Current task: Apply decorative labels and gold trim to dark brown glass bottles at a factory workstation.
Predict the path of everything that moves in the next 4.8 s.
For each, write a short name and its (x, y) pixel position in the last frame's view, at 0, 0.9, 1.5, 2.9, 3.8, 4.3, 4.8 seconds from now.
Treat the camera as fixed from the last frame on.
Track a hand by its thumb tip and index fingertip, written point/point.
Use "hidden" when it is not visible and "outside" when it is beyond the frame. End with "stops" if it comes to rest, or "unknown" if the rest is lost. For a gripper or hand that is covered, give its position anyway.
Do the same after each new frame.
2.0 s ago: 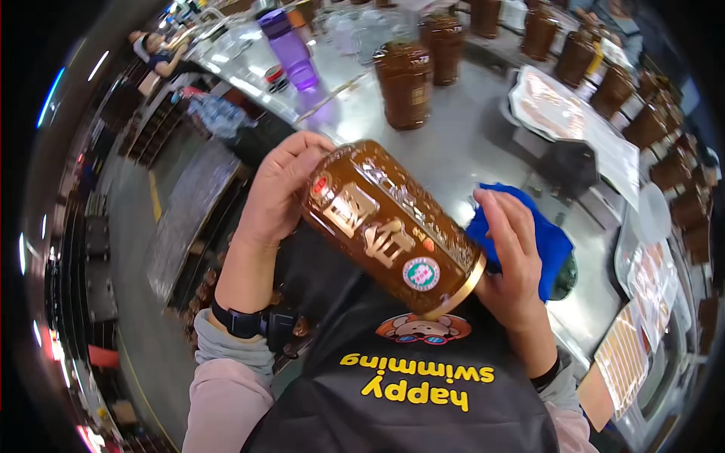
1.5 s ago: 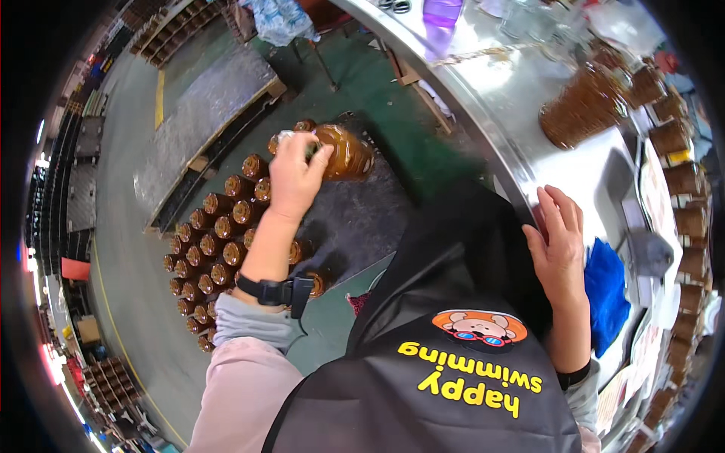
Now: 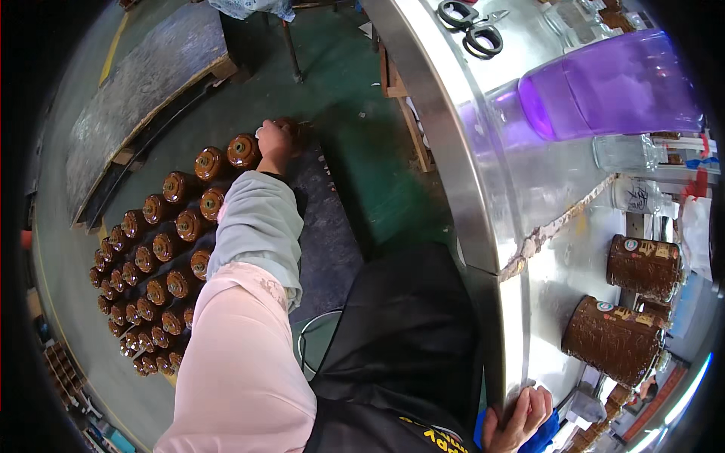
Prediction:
brown glass bottle: (285, 136) (288, 153) (288, 153) hidden hidden hidden hidden
brown glass bottle: (614, 339) (615, 340) (593, 381) (540, 413) (554, 413) stops
left hand: (287, 126)/(272, 126) (658, 363)/(680, 330) (649, 395)/(651, 377) (597, 391)/(581, 402) outside (528, 452)/(565, 445) (525, 444)/(564, 437)
right hand: (491, 408)/(524, 389) (478, 412)/(504, 409) outside outside (521, 451)/(552, 450) outside/(549, 452) outside

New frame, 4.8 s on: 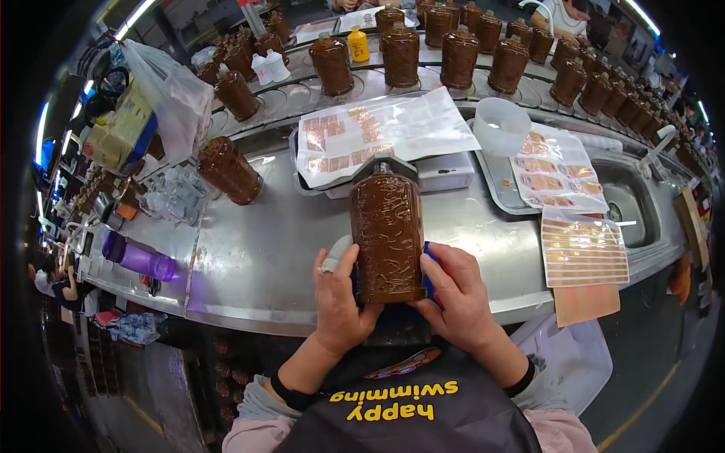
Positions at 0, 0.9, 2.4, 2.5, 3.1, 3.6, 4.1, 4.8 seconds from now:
brown glass bottle: (387, 236) (373, 237) (371, 236) (371, 235) (372, 236) (373, 237) (395, 234) (392, 238)
gold trim strip: hidden hidden (564, 215) (565, 214) (559, 202) (543, 209) (557, 197) (431, 299)
sheet of gold strips: (583, 249) (582, 255) (571, 267) (572, 267) (564, 247) stops
left hand: (384, 294)/(355, 249) (370, 292)/(336, 242) (368, 293)/(333, 241) (367, 293)/(332, 241) (367, 293)/(332, 243) (367, 295)/(332, 244) (389, 295)/(355, 246) (384, 320)/(366, 238)
right hand: (417, 300)/(427, 257) (596, 240)/(585, 228) (582, 231)/(573, 218) (583, 231)/(574, 217) (559, 220)/(560, 199) (561, 202)/(560, 198) (566, 197)/(571, 197) (453, 308)/(454, 302)

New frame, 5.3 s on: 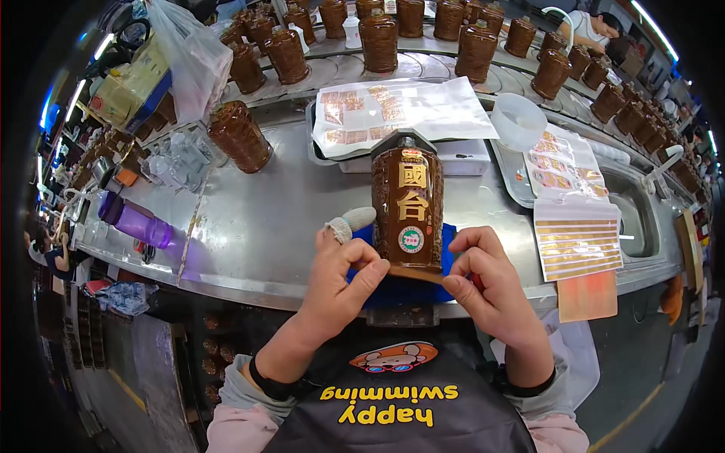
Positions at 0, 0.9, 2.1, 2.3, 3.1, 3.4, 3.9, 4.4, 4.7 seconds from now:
red plastic scraper: hidden (469, 272) (466, 268) (466, 269) (463, 267) (464, 266) (465, 265) (464, 266) (461, 292)
right hand: (445, 284)/(457, 280) (440, 271)/(450, 272) (433, 271)/(451, 273) (433, 272)/(451, 275) (432, 271)/(450, 268) (437, 270)/(452, 265) (442, 271)/(458, 265) (445, 266)/(461, 262) (445, 263)/(460, 260)

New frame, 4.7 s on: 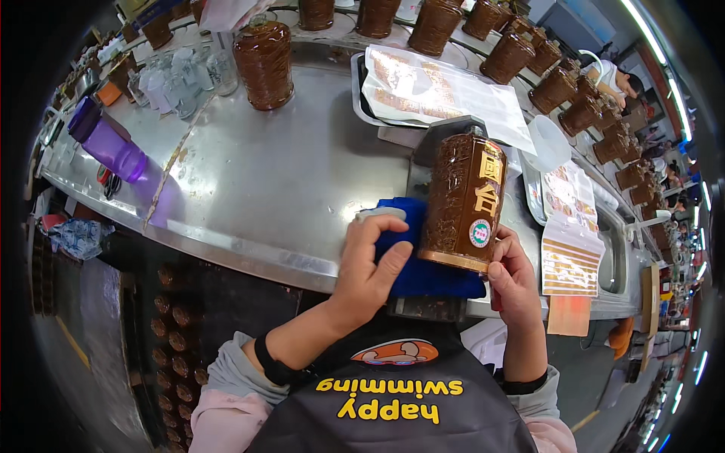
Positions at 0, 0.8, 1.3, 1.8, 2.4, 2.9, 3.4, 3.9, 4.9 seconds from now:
gold trim strip: (454, 260) (467, 263) (458, 259) (455, 259) (453, 260) (464, 263) (477, 268) (484, 272) (481, 265)
red plastic scraper: (494, 294) (494, 293) (492, 293) (493, 297) (493, 296) (498, 268) (507, 275) (516, 275) (520, 285)
left hand: (405, 245)/(398, 230) (434, 298)/(444, 269) (414, 290)/(421, 264) (404, 289)/(403, 270) (406, 285)/(406, 264) (422, 280)/(434, 282) (436, 296)/(454, 295) (445, 290)/(458, 295) (427, 277)/(436, 290)
right hand: (489, 265)/(493, 264) (489, 266)/(494, 263) (489, 264)/(494, 261) (490, 263)/(494, 262) (490, 264)/(493, 262) (485, 267)/(489, 263) (485, 289)/(490, 277) (498, 286)/(501, 281) (512, 255)/(506, 256)

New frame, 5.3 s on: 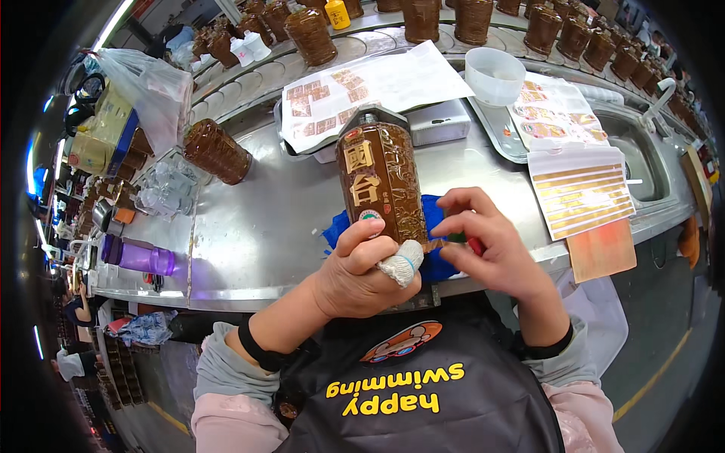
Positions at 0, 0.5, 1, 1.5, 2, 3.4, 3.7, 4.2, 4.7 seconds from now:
gold trim strip: (433, 245) (432, 245) (424, 246) (424, 247) (424, 245) (423, 239) (426, 243) (412, 249) (436, 247)
red plastic scraper: (476, 245) (478, 235) (470, 249) (461, 262) (466, 261) (589, 336) (596, 318) (551, 286) (479, 240)
left hand: (401, 271)/(416, 264) (395, 272)/(403, 278) (394, 275)/(400, 281) (395, 274)/(401, 280) (393, 274)/(397, 278) (368, 254)/(367, 266) (374, 269)/(376, 280) (373, 279)/(377, 285) (395, 279)/(404, 281)
right hand: (451, 250)/(443, 232) (448, 257)/(443, 244) (441, 259)/(441, 248) (438, 259)/(443, 247) (442, 259)/(446, 246) (597, 316)/(596, 308) (597, 292)/(597, 291) (437, 262)/(434, 229) (449, 260)/(462, 251)

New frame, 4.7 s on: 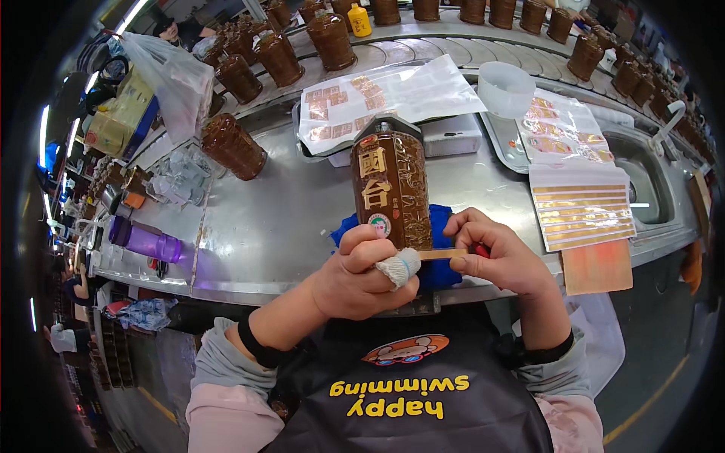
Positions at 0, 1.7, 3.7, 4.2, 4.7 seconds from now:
gold trim strip: (439, 254) (426, 253) stops
left hand: (398, 282)/(406, 284) (394, 279)/(401, 284) (396, 277)/(406, 280) (398, 275)/(407, 276) (403, 273)/(417, 273)
right hand: (451, 267)/(464, 259) (449, 252)/(465, 259) (446, 251)/(461, 257) stops

